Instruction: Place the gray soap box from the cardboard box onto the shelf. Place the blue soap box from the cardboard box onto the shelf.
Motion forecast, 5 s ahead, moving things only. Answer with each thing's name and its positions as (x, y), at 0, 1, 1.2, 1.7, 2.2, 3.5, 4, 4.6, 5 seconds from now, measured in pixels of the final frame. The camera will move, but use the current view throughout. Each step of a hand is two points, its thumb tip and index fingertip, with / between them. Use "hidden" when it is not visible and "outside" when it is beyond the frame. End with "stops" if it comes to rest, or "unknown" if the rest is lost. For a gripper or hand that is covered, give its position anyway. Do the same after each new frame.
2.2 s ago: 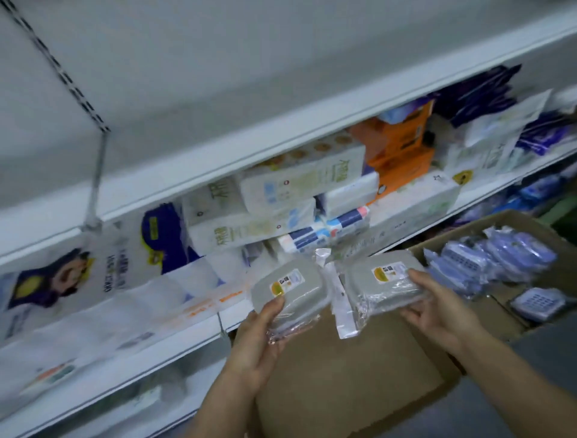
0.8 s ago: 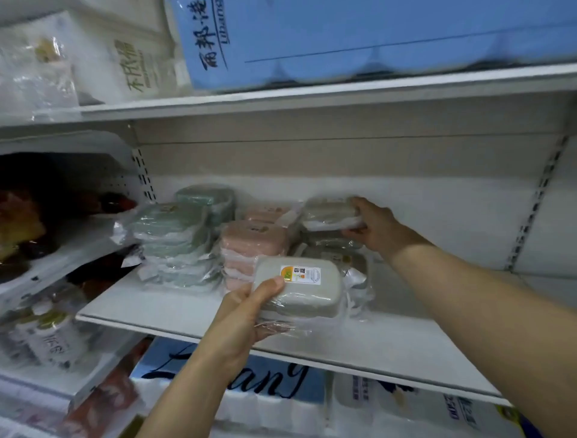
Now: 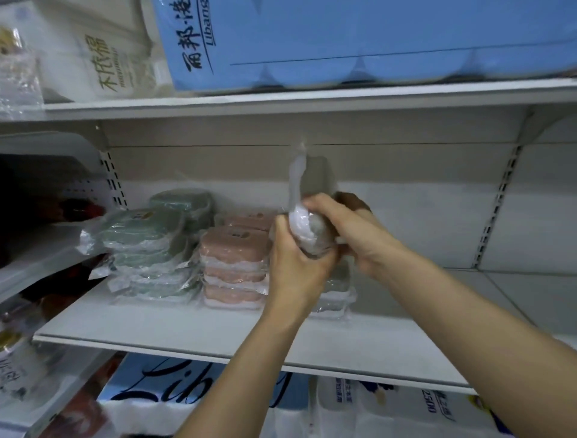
gray soap box: (312, 212) (313, 252) stops
left hand: (345, 243)/(312, 219) (300, 275)/(295, 229) (307, 275)/(295, 228) outside/(553, 322) unknown
right hand: (300, 198)/(311, 199) (331, 279)/(316, 229) (324, 285)/(318, 229) outside unknown

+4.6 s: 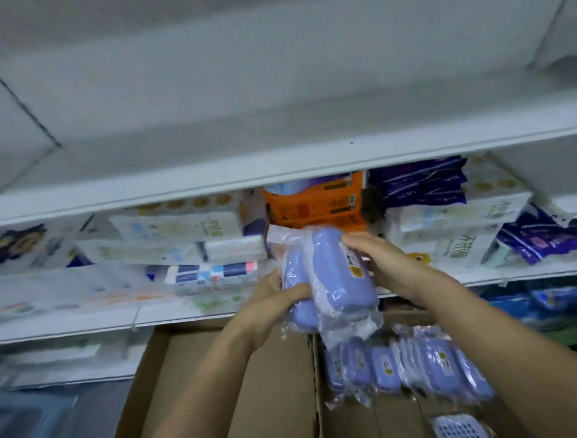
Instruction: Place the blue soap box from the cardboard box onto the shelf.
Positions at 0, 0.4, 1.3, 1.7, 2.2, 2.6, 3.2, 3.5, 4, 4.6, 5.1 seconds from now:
blue soap box: (341, 274) (247, 187) outside outside outside outside outside stops
blue soap box: (302, 287) (177, 225) outside outside (5, 133) (1, 146) stops
left hand: (317, 294)/(313, 279) (165, 223)/(182, 222) outside outside outside outside outside outside (209, 257)/(221, 227) (356, 354)/(350, 343) (364, 362)/(331, 351)
right hand: (339, 238)/(336, 245) (243, 153)/(238, 169) outside/(7, 158) outside (8, 148)/outside outside/(14, 140) outside outside/(1, 151) (286, 232)/(299, 215) (432, 376)/(453, 359) (420, 368)/(453, 346)

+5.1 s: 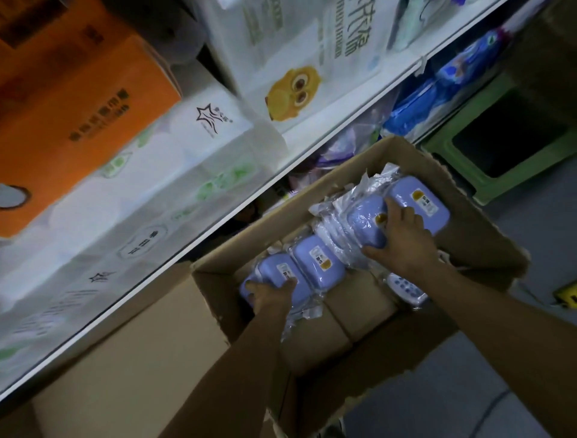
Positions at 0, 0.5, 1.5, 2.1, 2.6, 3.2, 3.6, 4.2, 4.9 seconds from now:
blue soap box: (285, 278) (206, 331) hidden hidden hidden hidden hidden hidden hidden
blue soap box: (371, 222) (293, 281) hidden hidden hidden hidden hidden hidden hidden
left hand: (296, 277)/(252, 285) (196, 342)/(213, 320) unknown
right hand: (362, 248)/(391, 196) (268, 313)/(314, 243) unknown

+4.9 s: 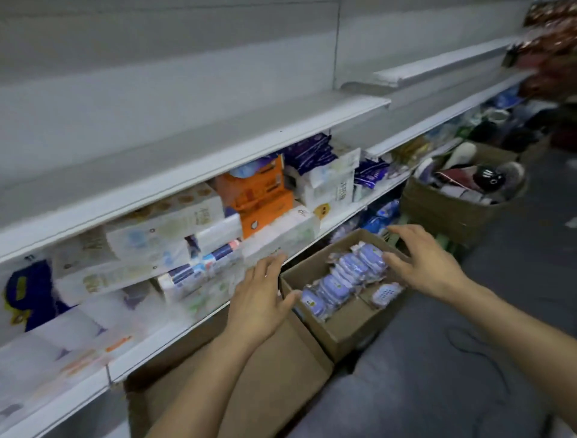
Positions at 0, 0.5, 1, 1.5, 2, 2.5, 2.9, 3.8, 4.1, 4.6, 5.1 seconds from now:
blue soap box: (353, 266) (353, 266) (353, 257) (349, 269) (342, 254) (302, 261) (222, 253) outside outside outside outside
blue soap box: (313, 303) (313, 303) (313, 292) (312, 300) (311, 261) (258, 275) (134, 310) outside outside outside outside
left hand: (300, 288)/(285, 249) (333, 270)/(321, 259) (325, 292)/(301, 294) (321, 298)/(293, 296) (321, 269)/(296, 252) (270, 287)/(232, 257) (155, 299)/(93, 281) outside outside outside outside
right hand: (383, 253)/(386, 229) (394, 269)/(393, 256) (357, 261)/(362, 261) (347, 277)/(360, 262) (348, 263)/(346, 243) (315, 278)/(297, 241) (234, 276)/(212, 228) outside outside outside outside

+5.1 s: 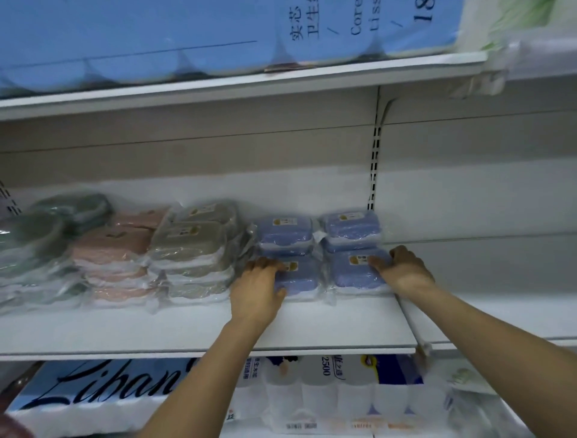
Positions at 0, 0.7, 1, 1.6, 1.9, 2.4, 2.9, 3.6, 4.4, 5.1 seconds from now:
blue soap box: outside outside outside outside outside outside outside outside outside (283, 253)
blue soap box: outside outside outside outside outside outside outside outside outside (272, 336)
left hand: (283, 284)/(283, 264) (552, 385)/(497, 302) outside outside outside outside outside outside outside (270, 328)/(263, 329)
right hand: (370, 256)/(388, 264) outside outside outside outside outside outside outside outside (285, 273)/(284, 240)

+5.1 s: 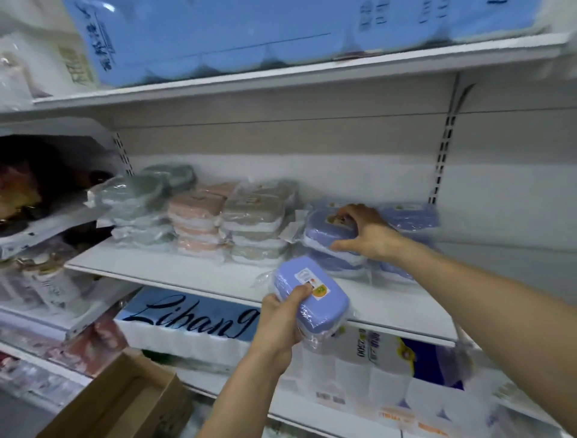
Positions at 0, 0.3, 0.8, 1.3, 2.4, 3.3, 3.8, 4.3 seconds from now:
blue soap box: (332, 230) (333, 237) (333, 237) (341, 237) hidden hidden hidden hidden
blue soap box: (312, 294) (299, 283) (421, 211) (408, 238) outside hidden hidden hidden
left hand: (311, 290)/(306, 292) (310, 283)/(295, 283) (353, 245)/(344, 221) (339, 253)/(344, 230) outside outside outside outside
right hand: (331, 248)/(335, 219) (312, 229)/(323, 207) (406, 219)/(422, 183) (403, 253)/(394, 226) unknown

